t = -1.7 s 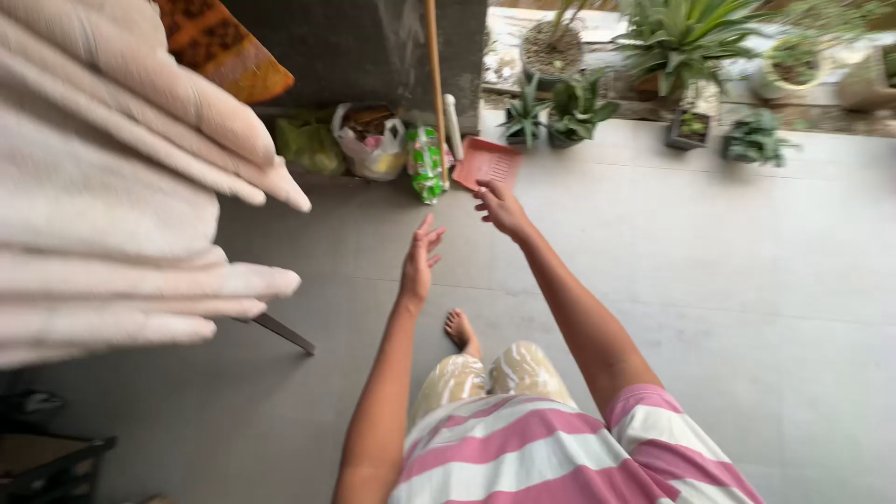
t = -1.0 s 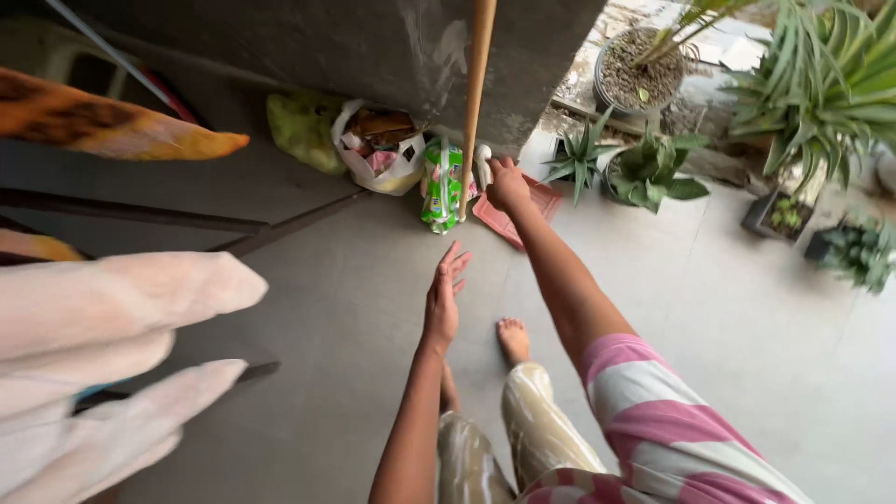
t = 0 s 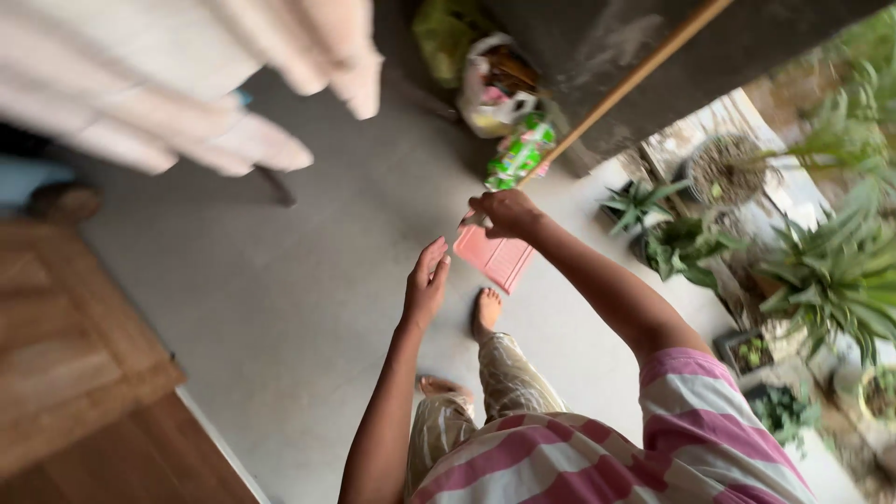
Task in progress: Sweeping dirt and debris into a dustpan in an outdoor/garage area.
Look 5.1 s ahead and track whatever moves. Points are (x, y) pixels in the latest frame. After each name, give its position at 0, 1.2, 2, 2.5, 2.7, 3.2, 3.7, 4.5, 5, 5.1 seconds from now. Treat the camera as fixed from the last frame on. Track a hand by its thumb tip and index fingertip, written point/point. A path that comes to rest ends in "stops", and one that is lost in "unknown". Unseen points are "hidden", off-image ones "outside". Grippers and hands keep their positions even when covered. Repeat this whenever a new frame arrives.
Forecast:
pink dustpan with white handle: (493, 253) outside outside outside outside outside outside outside outside outside
left hand: (446, 258)/(442, 240) outside outside outside outside outside outside outside outside outside
right hand: (492, 230)/(478, 206) outside outside outside outside outside outside outside outside outside

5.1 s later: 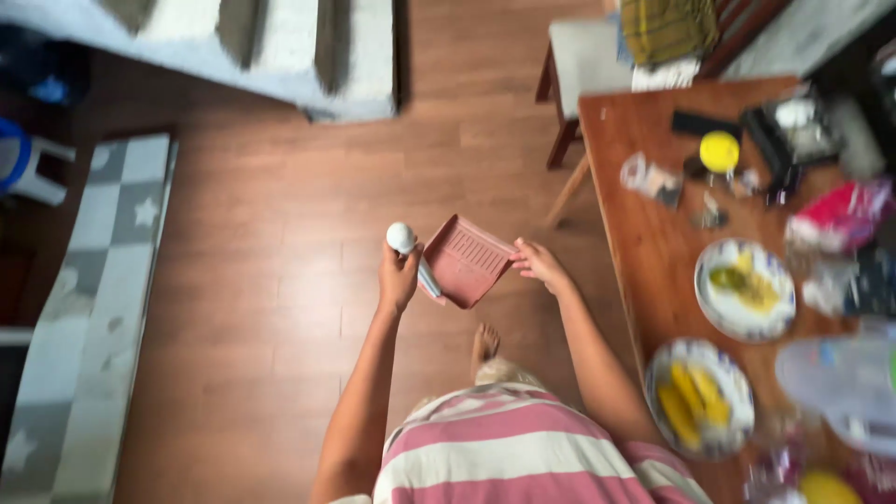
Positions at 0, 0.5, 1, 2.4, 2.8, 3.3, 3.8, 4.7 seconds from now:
pink dustpan with white handle: (465, 260) (454, 71) outside outside outside outside outside outside
left hand: (419, 244)/(406, 233) (415, 60)/(411, 56) outside outside outside outside outside outside
right hand: (524, 236)/(516, 242) (503, 66)/(497, 80) outside outside outside outside outside outside

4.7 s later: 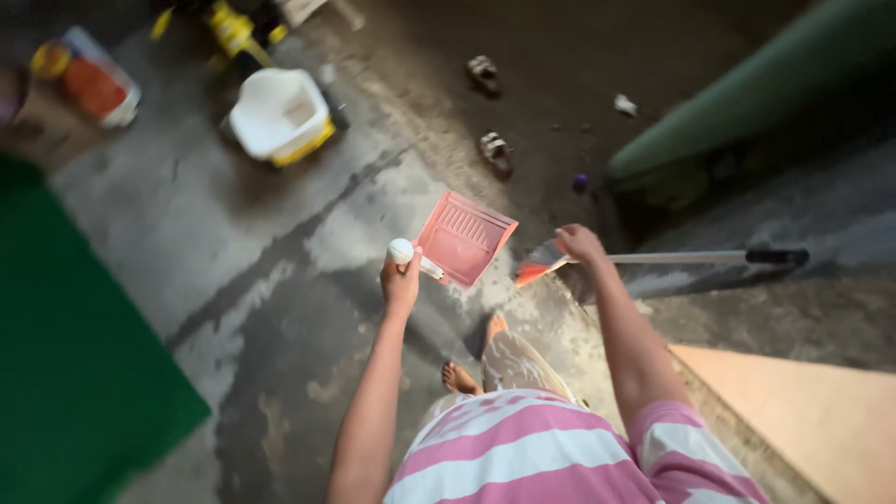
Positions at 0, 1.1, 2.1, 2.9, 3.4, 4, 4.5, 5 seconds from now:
pink dustpan with white handle: (463, 239) (533, 143) outside outside outside outside outside outside
orange and grey broom: (616, 259) (610, 252) (492, 87) (534, 92) (527, 90) (548, 80) (518, 64) (575, 71)
left hand: (418, 252)/(413, 247) (497, 130)/(495, 127) outside outside outside outside outside outside
right hand: (556, 230)/(562, 231) (656, 249)/(657, 252) (514, 98)/(515, 109) (554, 97)/(552, 104) (527, 87)/(532, 91) (529, 88)/(538, 89) (510, 70)/(514, 75) (570, 76)/(574, 80)

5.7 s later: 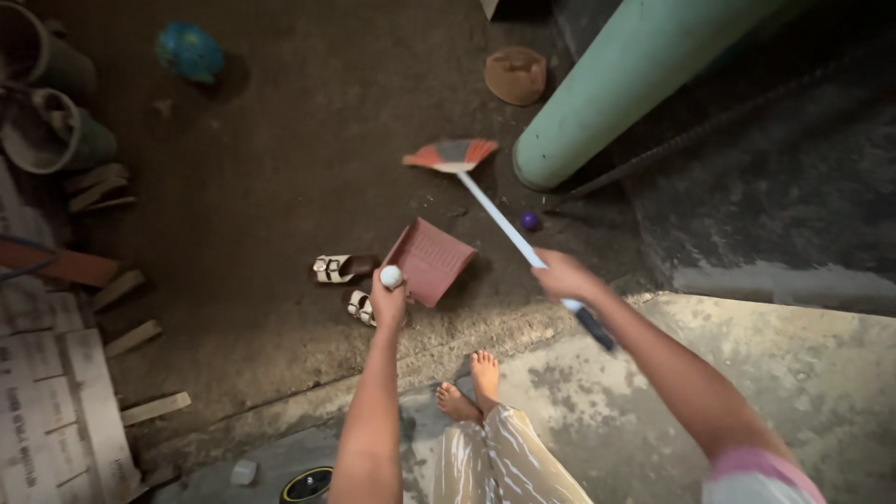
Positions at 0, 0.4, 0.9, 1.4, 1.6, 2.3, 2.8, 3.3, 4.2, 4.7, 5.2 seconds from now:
pink dustpan with white handle: (427, 262) (427, 259) (428, 264) (426, 264) (425, 264) (426, 263) (427, 266) (421, 265) (407, 269) (415, 273) (431, 267)
orange and grey broom: (493, 211) (484, 162) (503, 257) (458, 139) (493, 198) (511, 237) (493, 209) (384, 124) (330, 208) (531, 231) (514, 284)
crumpled white paper: (463, 126) (463, 126) (441, 228) (437, 250) stops
left hand: (405, 278)/(395, 269) (412, 280)/(396, 272) (422, 283)/(407, 279) (420, 293)/(410, 288) (417, 295)/(406, 289) (412, 295)/(403, 288) (414, 301)/(406, 296) (417, 311)/(408, 306) (424, 319)/(413, 315) (422, 323)/(412, 314) (420, 310)/(412, 304)
right hand: (536, 270)/(529, 252) (524, 234)/(526, 203) (592, 324)/(577, 295) (480, 190)/(478, 165) (547, 242)/(532, 226) (583, 310)/(573, 287) (545, 255)/(536, 238) (422, 179)/(416, 157) (402, 229)/(405, 228) (669, 274)/(652, 256) (597, 373)/(591, 350)

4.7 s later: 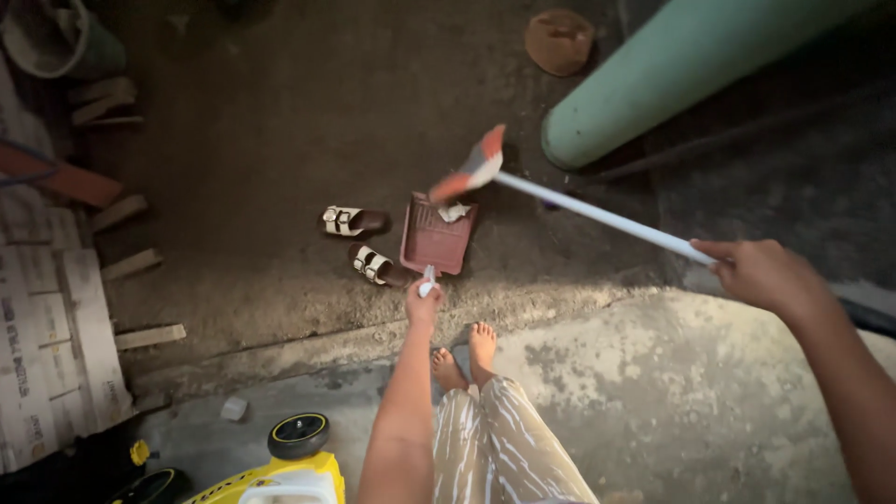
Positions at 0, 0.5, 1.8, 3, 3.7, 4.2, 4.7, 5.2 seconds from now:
pink dustpan with white handle: (437, 235) (453, 232) (439, 234) (468, 254) (455, 256) (436, 255) (417, 248) (434, 250)
orange and grey broom: (574, 206) (542, 260) (540, 282) (609, 279) (666, 366) (550, 367) (475, 363) (500, 275)
crumpled white paper: (454, 211) (454, 211) (454, 211) (454, 211) (454, 211) (454, 211) (427, 241) (442, 243)
left hand: (438, 287)/(428, 277) (437, 274)/(429, 267) (421, 272)/(413, 261) (419, 292)/(412, 279) (395, 282)/(392, 268) (371, 261)/(368, 248) (384, 260)/(380, 246) (403, 272)/(398, 260)
right hand: (718, 269)/(700, 248) (616, 359)/(611, 336) (619, 375)/(605, 337) (633, 383)/(636, 351) (663, 480)/(676, 444) (561, 502)/(571, 462) (492, 501)/(503, 465) (509, 376)/(514, 359)

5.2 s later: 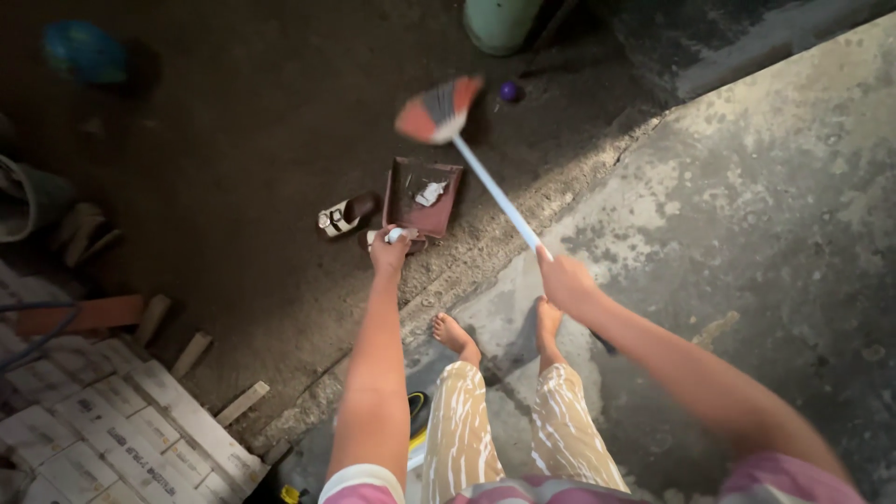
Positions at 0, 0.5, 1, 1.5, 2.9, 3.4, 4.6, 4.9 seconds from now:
pink dustpan with white handle: (421, 199) (439, 199) (471, 219) (487, 224) (482, 229) (468, 231) (457, 246) (460, 248)
orange and grey broom: (489, 182) (527, 167) (590, 207) (634, 160) (493, 178) (524, 209) (451, 220) (459, 253)
brown sandal with white straps: (344, 214) (344, 214) (344, 214) (344, 214) (344, 214) (344, 214) (344, 214) (338, 254)
brown sandal with white straps: (375, 241) (375, 241) (375, 241) (375, 241) (375, 241) (375, 241) (375, 241) (386, 286)
crumpled white paper: (430, 193) (442, 192) (466, 208) (479, 214) (478, 214) (468, 213) (454, 224) (453, 225)
small purple ball: (510, 91) (510, 91) (617, 160) (644, 149) stops
left hand: (405, 233)/(396, 225) (440, 247)/(429, 240) (475, 266)/(462, 260) (494, 277)/(482, 271) (506, 281)/(493, 278) (497, 290)/(488, 295) (502, 300)/(486, 308) (504, 304)/(486, 312)
right hand: (545, 266)/(543, 250) (597, 254)/(587, 219) (663, 296)/(648, 266) (690, 258)/(683, 226) (604, 230)/(579, 213) (652, 268)/(620, 243) (577, 240)/(547, 228) (586, 273)/(553, 261)

